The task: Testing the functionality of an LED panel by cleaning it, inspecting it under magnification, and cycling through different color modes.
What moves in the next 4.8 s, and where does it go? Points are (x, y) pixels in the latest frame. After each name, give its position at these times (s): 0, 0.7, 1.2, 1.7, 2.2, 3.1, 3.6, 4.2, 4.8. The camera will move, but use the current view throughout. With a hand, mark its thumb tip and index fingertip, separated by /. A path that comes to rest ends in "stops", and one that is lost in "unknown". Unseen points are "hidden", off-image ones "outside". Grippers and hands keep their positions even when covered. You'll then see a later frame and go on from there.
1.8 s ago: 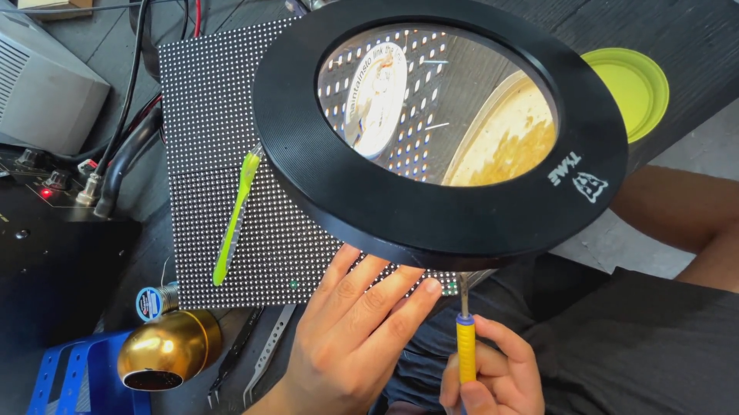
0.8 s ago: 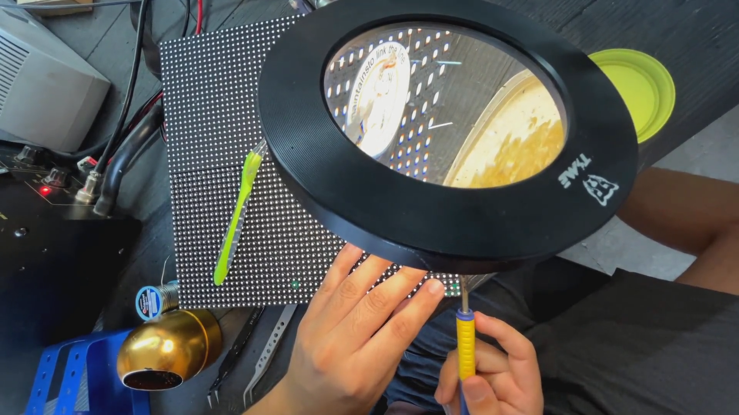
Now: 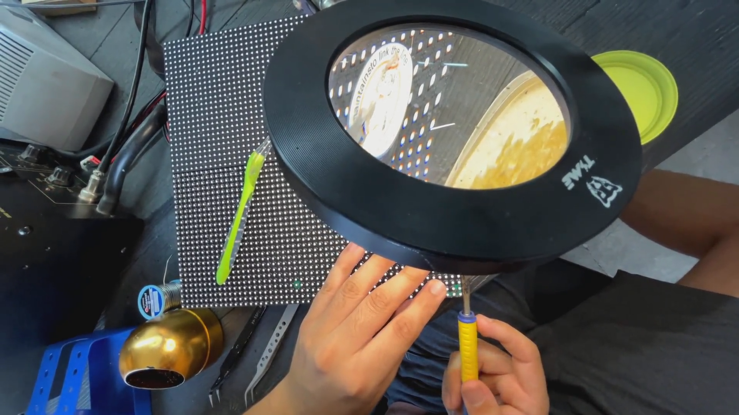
soldering iron with yellow and blue handle: (469, 348) (522, 337) (506, 302) (510, 320) (550, 375) (600, 395) (525, 313) (521, 298) (522, 291)
left hand: (409, 322)/(434, 289) (408, 321)/(433, 290) (404, 323)/(435, 297) (402, 342)/(438, 306) (393, 347)/(431, 315) (382, 332)/(404, 316) (371, 299)/(403, 276) (375, 292)/(406, 269) (373, 291)/(404, 268)
right hand: (468, 383)/(476, 321) (529, 373)/(540, 306) (507, 335)/(520, 284) (507, 349)/(525, 296) outside/(554, 396) outside/(605, 384) (550, 318)/(527, 305) (552, 304)/(522, 290) (545, 293)/(514, 282)

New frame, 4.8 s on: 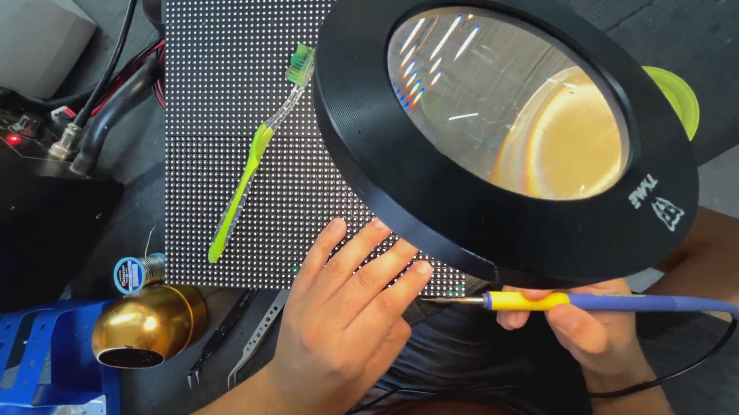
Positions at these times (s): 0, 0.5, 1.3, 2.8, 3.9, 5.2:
right hand: (550, 305)/(519, 291) (552, 305)/(520, 291) (548, 316)/(518, 295) (553, 312)/(525, 294) (564, 314)/(530, 296) (554, 316)/(521, 300)

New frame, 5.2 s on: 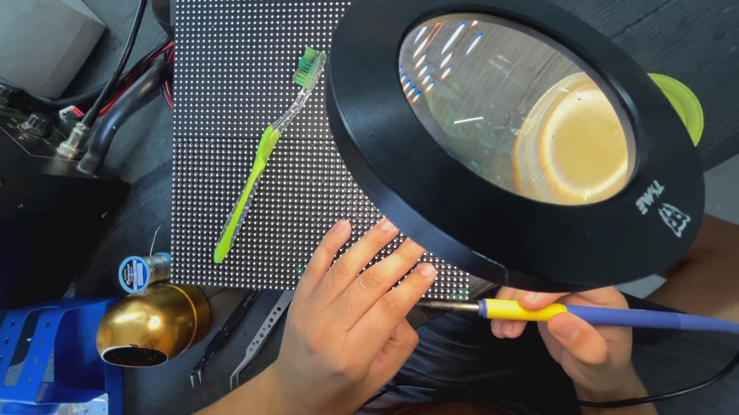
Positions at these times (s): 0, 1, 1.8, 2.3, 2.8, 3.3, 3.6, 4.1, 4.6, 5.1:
soldering iron with yellow and blue handle: (523, 310) (521, 293) (517, 313) (526, 322) (518, 309) (521, 332) outside outside outside outside
left hand: (386, 295)/(426, 273) (413, 325)/(430, 300) (409, 332)/(426, 309) (413, 338)/(430, 317) (409, 350)/(427, 330) (398, 378)/(421, 360) (394, 413)/(412, 396) outside outside outside
right hand: (557, 318)/(525, 302) (448, 327)/(488, 331) (462, 327)/(491, 358) (463, 352)/(503, 375) (451, 344)/(496, 364) (461, 384)/outside outside outside outside outside

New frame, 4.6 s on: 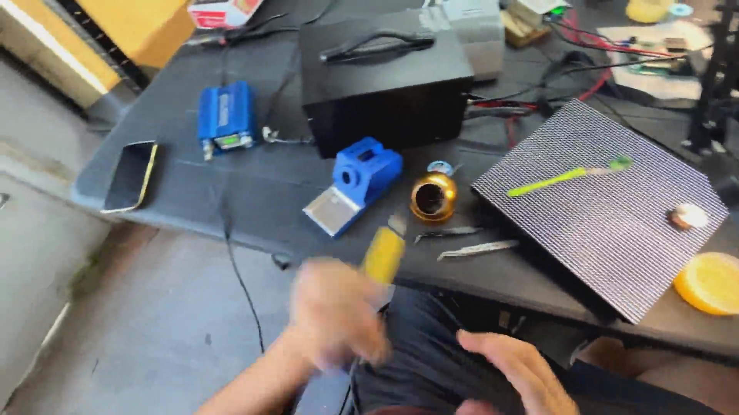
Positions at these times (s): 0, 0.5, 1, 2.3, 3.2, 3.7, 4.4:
soldering iron with yellow and blue handle: (381, 258) (316, 182) (326, 185) (344, 185) stops
green toothbrush: (570, 175) (570, 175) (570, 175) (587, 177) (495, 165) (444, 231) (456, 223)
left hand: (364, 328)/(364, 325) (279, 190)/(280, 182) (294, 201)/(298, 192) (612, 208)/(604, 186) (523, 181)/(527, 165) (456, 249)/(453, 247) (479, 218)/(486, 222)
right hand: (455, 396)/(484, 336) (498, 362)/(521, 323) (495, 308)/(526, 256) (610, 355)/(640, 309) outside (728, 215)/outside outside

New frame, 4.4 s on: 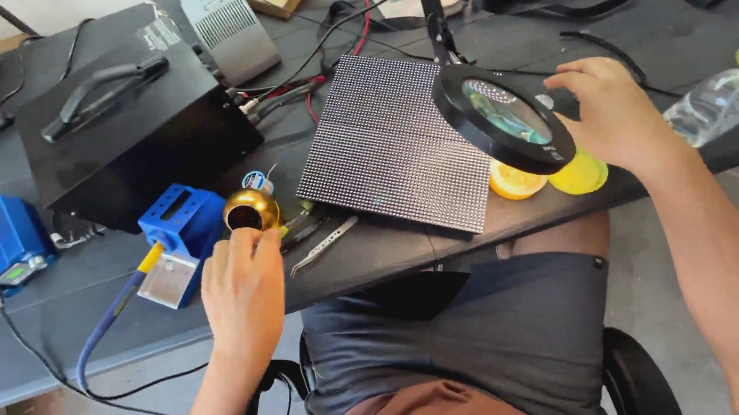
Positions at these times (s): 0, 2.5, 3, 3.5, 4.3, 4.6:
green toothbrush: (281, 233) (272, 244) (272, 244) (272, 237) (256, 269) (296, 230)
clear spray bottle: (707, 108) (703, 111) (679, 195) (654, 279) (532, 230) (535, 234)
left hand: (266, 234)/(274, 235) (346, 287)/(330, 297) (288, 292)/(279, 294) (247, 261)/(247, 250) (215, 266)/(219, 263) (294, 230)/(268, 251)
right hand: (550, 115)/(548, 86) (690, 95)/(737, 159) unknown

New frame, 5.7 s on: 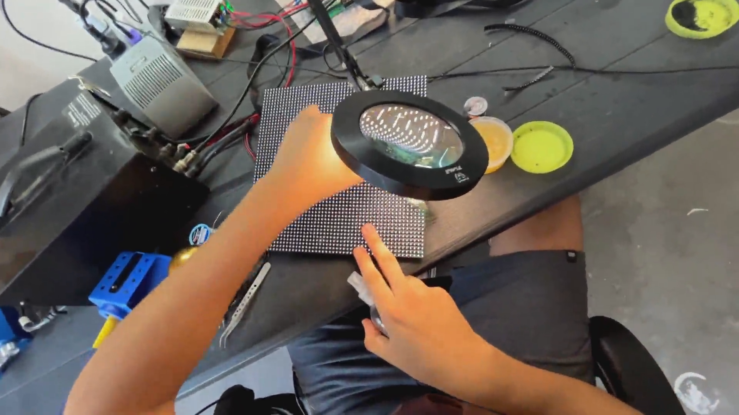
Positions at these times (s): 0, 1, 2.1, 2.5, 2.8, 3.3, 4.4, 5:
green toothbrush: (387, 187) (379, 182) (350, 201) (350, 202) (353, 205) (356, 214) (381, 212) (386, 207)
clear spray bottle: (375, 309) (369, 311) (370, 335) (440, 329) (436, 323) (355, 336) (358, 328) (356, 330)
left hand: (373, 156)/(348, 162) (365, 148)/(332, 169) (337, 177)/(300, 222) (332, 180)/(293, 224) (335, 186)/(297, 230) (347, 194)/(302, 229) (372, 178)/(360, 185) (371, 172)/(358, 178)
right hand: (374, 320)/(360, 253) (368, 324)/(354, 255) (358, 341)/(345, 302) (424, 324)/(417, 281) (423, 319)/(417, 279) (348, 342)/(328, 285) (359, 334)/(337, 287) (358, 337)/(336, 290)

